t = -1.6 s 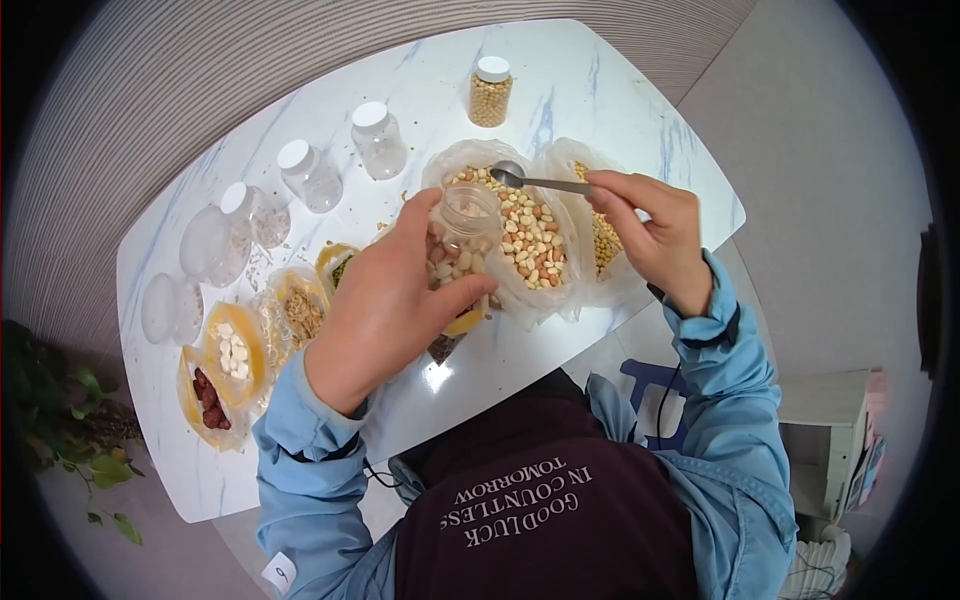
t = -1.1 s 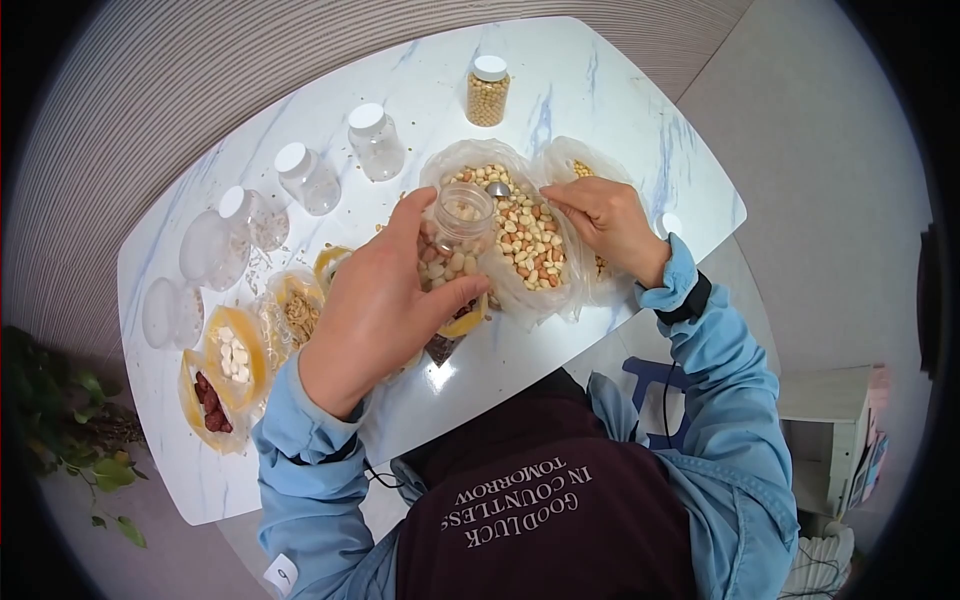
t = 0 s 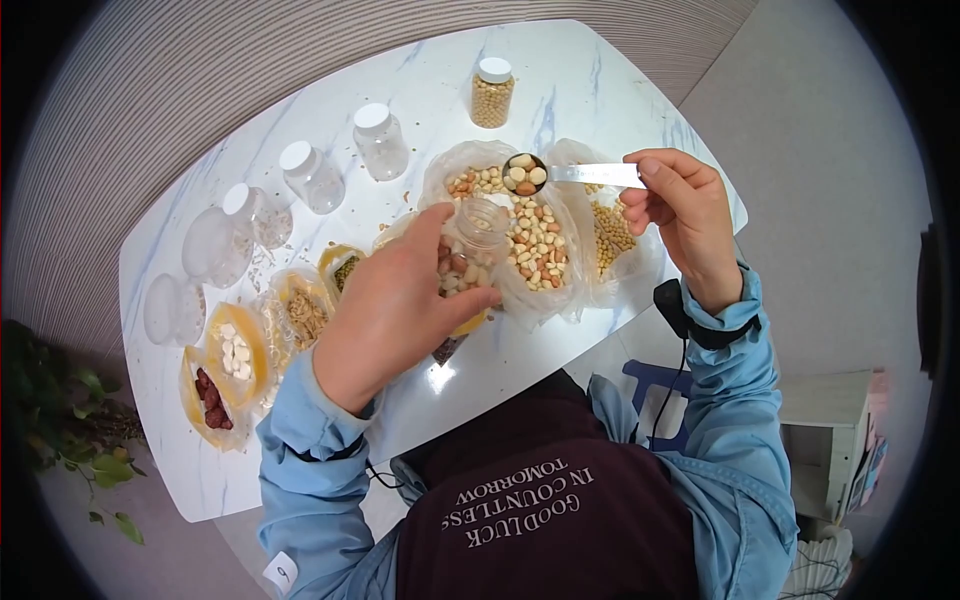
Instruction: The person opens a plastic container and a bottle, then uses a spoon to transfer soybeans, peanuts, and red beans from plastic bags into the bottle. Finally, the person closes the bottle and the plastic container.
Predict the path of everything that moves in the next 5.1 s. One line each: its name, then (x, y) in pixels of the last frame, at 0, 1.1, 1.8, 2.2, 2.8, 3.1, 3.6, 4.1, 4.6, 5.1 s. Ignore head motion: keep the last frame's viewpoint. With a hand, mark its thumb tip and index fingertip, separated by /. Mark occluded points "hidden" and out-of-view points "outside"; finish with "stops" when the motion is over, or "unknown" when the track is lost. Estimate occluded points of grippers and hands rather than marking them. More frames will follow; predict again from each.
clear plastic bottle with peanuts: (471, 249) (424, 191) (457, 228) (473, 248) stops
metal measuring spoon: (573, 174) (533, 200) (553, 201) (577, 171) (544, 182) (539, 199) (551, 221) (563, 197) (563, 185) (551, 190)
left hand: (492, 301)/(445, 210) (463, 239)/(407, 142) (477, 278)/(444, 183) (494, 304)/(448, 213) stops
right hand: (647, 162)/(623, 162) (567, 206)/(558, 192) (597, 183)/(583, 189) (651, 161)/(626, 160) (609, 213)/(600, 190) (573, 213)/(563, 197) (587, 212)/(580, 216) (616, 180)/(599, 186) (643, 171)/(615, 168) (619, 220)/(611, 195)

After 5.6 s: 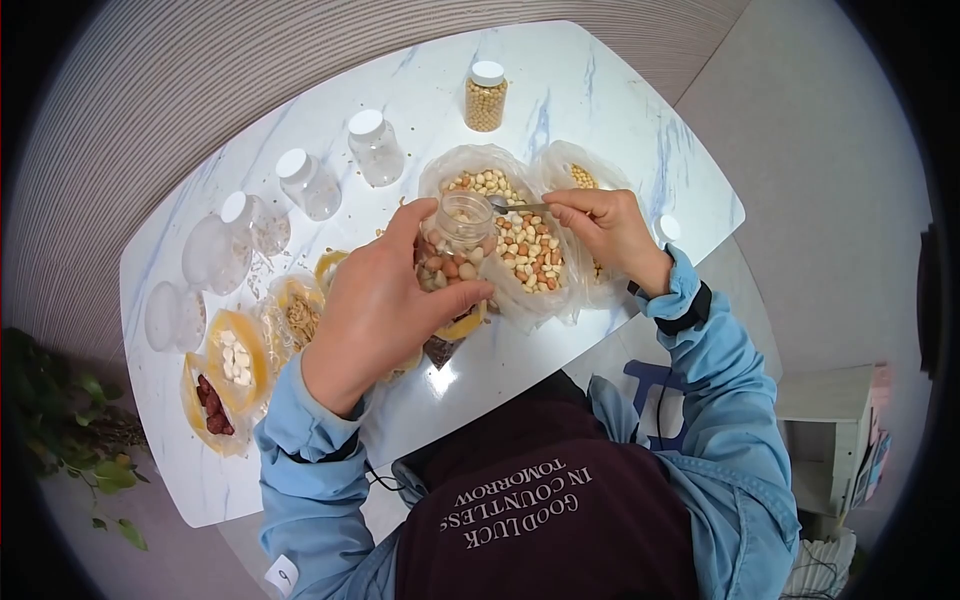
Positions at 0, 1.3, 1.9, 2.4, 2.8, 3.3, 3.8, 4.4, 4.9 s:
clear plastic bottle with peanuts: (454, 243) (471, 259) (447, 224) (418, 196) (445, 219) (467, 249) (462, 244) (454, 235) (456, 239)
metal measuring spoon: (525, 207) (545, 202) (537, 201) (521, 228) (545, 210) (568, 180) (548, 184) (536, 213) (549, 216)
left hand: (470, 294)/(433, 212) (497, 308)/(446, 225) (475, 262)/(422, 179) (454, 239)/(397, 149) (468, 265)/(428, 175) (488, 296)/(443, 214) (489, 289)/(442, 208) (471, 279)/(433, 197) (469, 283)/(439, 202)
right hand: (557, 208)/(548, 197) (619, 201)/(600, 181) (580, 209)/(569, 193) (560, 219)/(547, 216) (592, 190)/(577, 196) (648, 165)/(621, 162) (618, 214)/(609, 188) (571, 224)/(561, 210) (591, 196)/(580, 203)

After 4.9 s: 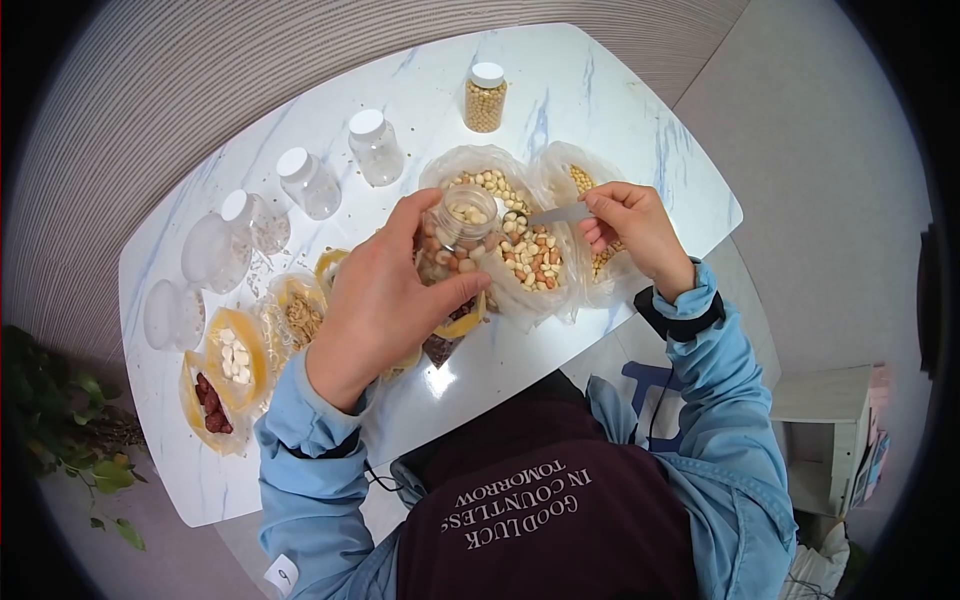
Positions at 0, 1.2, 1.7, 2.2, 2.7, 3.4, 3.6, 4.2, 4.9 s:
clear plastic bottle with peanuts: (456, 237) (455, 230) (435, 210) (454, 236) (469, 251) (464, 227) (455, 221) (467, 236) (462, 237)
metal measuring spoon: (547, 216) (559, 189) (530, 213) (549, 206) (554, 214) (559, 215) (557, 221) (540, 238) (540, 238)
left hand: (469, 281)/(439, 200) (478, 271)/(437, 186) (458, 249)/(406, 170) (468, 284)/(439, 201) (483, 302)/(446, 220) (492, 270)/(454, 189) (487, 268)/(444, 182) (496, 286)/(455, 195) (488, 293)/(451, 198)
right hand: (589, 196)/(578, 203) (616, 211)/(611, 189) (561, 218)/(555, 204) (593, 190)/(582, 192) (630, 227)/(620, 200) (602, 218)/(597, 203) (592, 223)/(588, 211) (663, 227)/(664, 209) (665, 243)/(665, 213)

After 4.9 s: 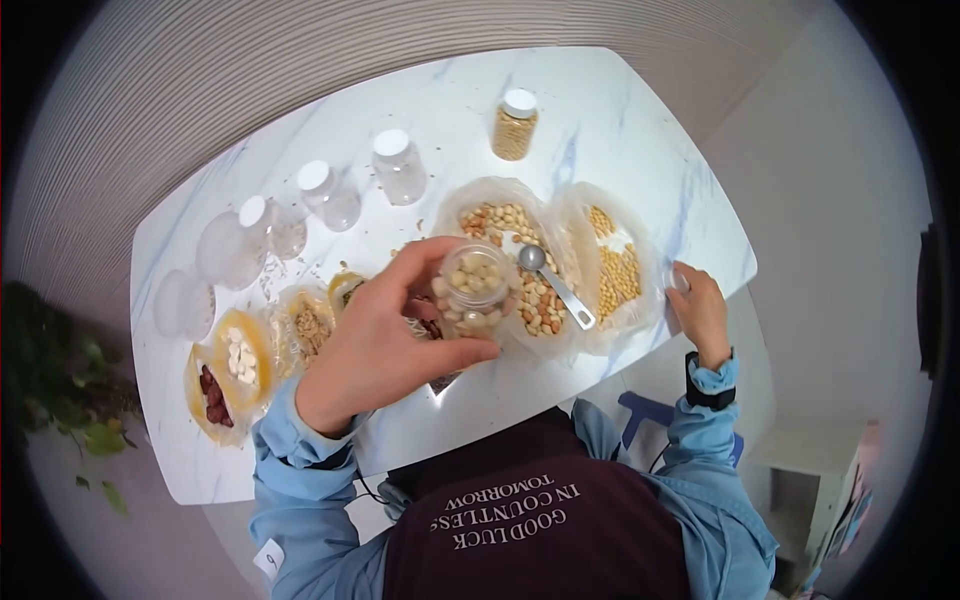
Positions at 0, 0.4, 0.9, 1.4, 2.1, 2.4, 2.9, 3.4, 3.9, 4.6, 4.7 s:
clear plastic bottle with peanuts: (473, 292) (508, 342) (489, 440) (513, 387) (503, 349) (488, 215) (457, 149) hidden hidden (457, 153) (457, 153)
white bottle cap: (679, 280) (564, 309) (436, 546) (497, 418) (422, 319) (431, 169) (452, 117) hidden hidden (458, 126) (458, 126)
clear plastic bottle: (401, 172) (401, 172) (401, 172) (401, 172) (401, 172) (401, 172) (401, 172) (401, 172) (379, 187) (523, 473) (512, 482)
white bottle cap: (390, 142) (390, 142) (390, 142) (390, 142) (390, 142) (390, 142) (390, 142) (390, 142) (400, 154) (570, 468) (564, 473)
left hand: (491, 351)/(467, 249) (503, 404)/(506, 286) (467, 502)/(536, 416) (516, 448)/(529, 343) (496, 423)/(500, 288) (407, 345)/(313, 187) (101, 340)/(73, 242) (131, 339)/(94, 242) (340, 335)/(251, 200) (534, 503)/(564, 386) (523, 517)/(559, 393)
right hand: (674, 294)/(680, 264) (619, 343)/(614, 274) (587, 492)/(529, 452) (549, 413)/(561, 353) (542, 386)/(498, 285) (506, 209)/(502, 129) (447, 137)/(469, 116) (391, 168)/(382, 122) (401, 190)/(379, 138) (544, 496)/(552, 440) (551, 516)/(549, 461)

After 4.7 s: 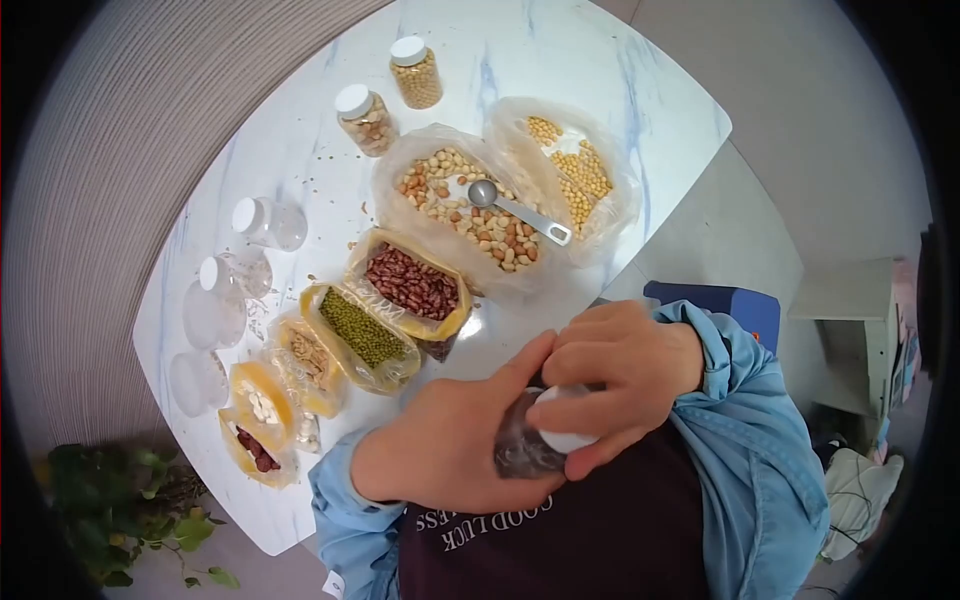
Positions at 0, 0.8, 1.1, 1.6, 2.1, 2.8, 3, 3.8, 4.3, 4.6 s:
metal measuring spoon: (519, 211) (519, 211) (519, 211) (517, 210) (455, 233) (435, 272) (444, 268) (420, 253) (361, 291) (385, 259)
clear plastic bottle: (528, 436) (254, 458) (248, 438) (244, 421) (257, 382) (301, 351) (326, 349) (363, 347) (340, 339) (318, 340)
white bottle cap: (567, 421) (647, 162) stops
left hand: (544, 474)/(540, 333) (196, 541)/(236, 284) (173, 507)/(218, 292) (187, 470)/(205, 337) (275, 423)/(217, 323) (349, 384)/(258, 303) (362, 385)/(285, 304) (396, 377)/(332, 301) (380, 369)/(313, 296) (359, 369)/(288, 300)
right hand: (567, 470)/(544, 415) (640, 167)/(648, 130) (622, 171)/(626, 147) (546, 231)/(563, 227) (499, 241)/(489, 221) (441, 277)/(427, 262) (449, 265)/(435, 260) (451, 212)/(418, 220) (424, 306)/(383, 297) (407, 267)/(392, 256)

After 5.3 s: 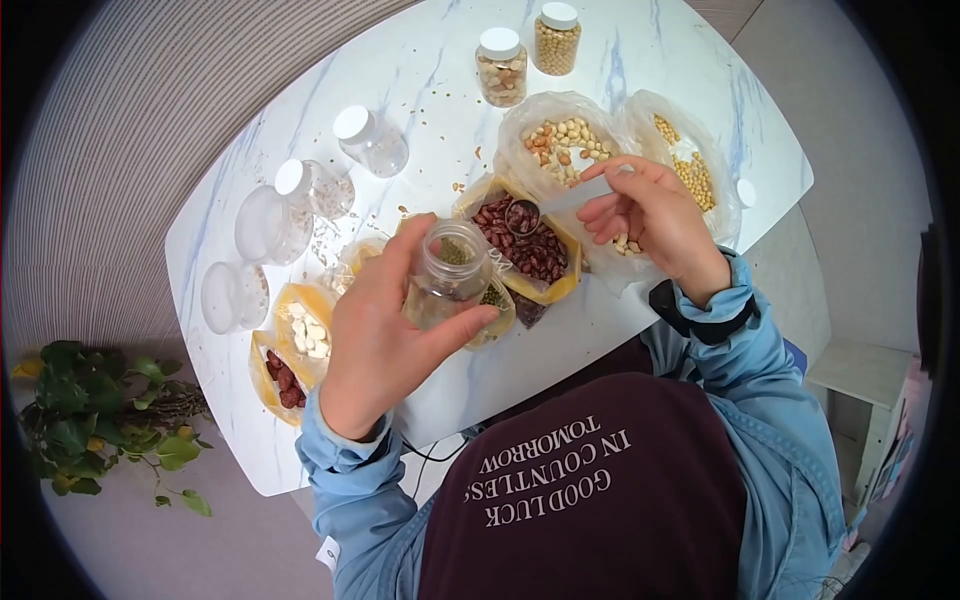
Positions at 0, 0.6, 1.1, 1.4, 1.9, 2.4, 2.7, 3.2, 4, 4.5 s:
metal measuring spoon: (569, 196) (519, 250) (523, 220) (543, 233) (579, 190) (559, 211) (510, 245) (525, 214) (568, 204) (583, 182)
clear plastic bottle: (447, 274) (472, 285) (441, 272) (439, 270) (450, 274) (473, 272) (468, 278) (412, 245) (436, 257) (471, 269)
left hand: (487, 318)/(432, 223) (507, 324)/(452, 229) (477, 311)/(418, 215) (476, 313)/(418, 216) (487, 316)/(437, 220) (507, 319)/(456, 227) (506, 313)/(452, 221) (460, 288)/(386, 200) (474, 301)/(407, 205) (492, 310)/(442, 210)
right hand: (611, 166)/(582, 178) (618, 259)/(581, 240) (567, 239)/(549, 223) (572, 223)/(554, 221) (634, 163)/(601, 169) (635, 184)/(588, 179) (630, 261)/(578, 248) (564, 226)/(550, 209) (609, 171)/(584, 184) (666, 147)/(616, 150)

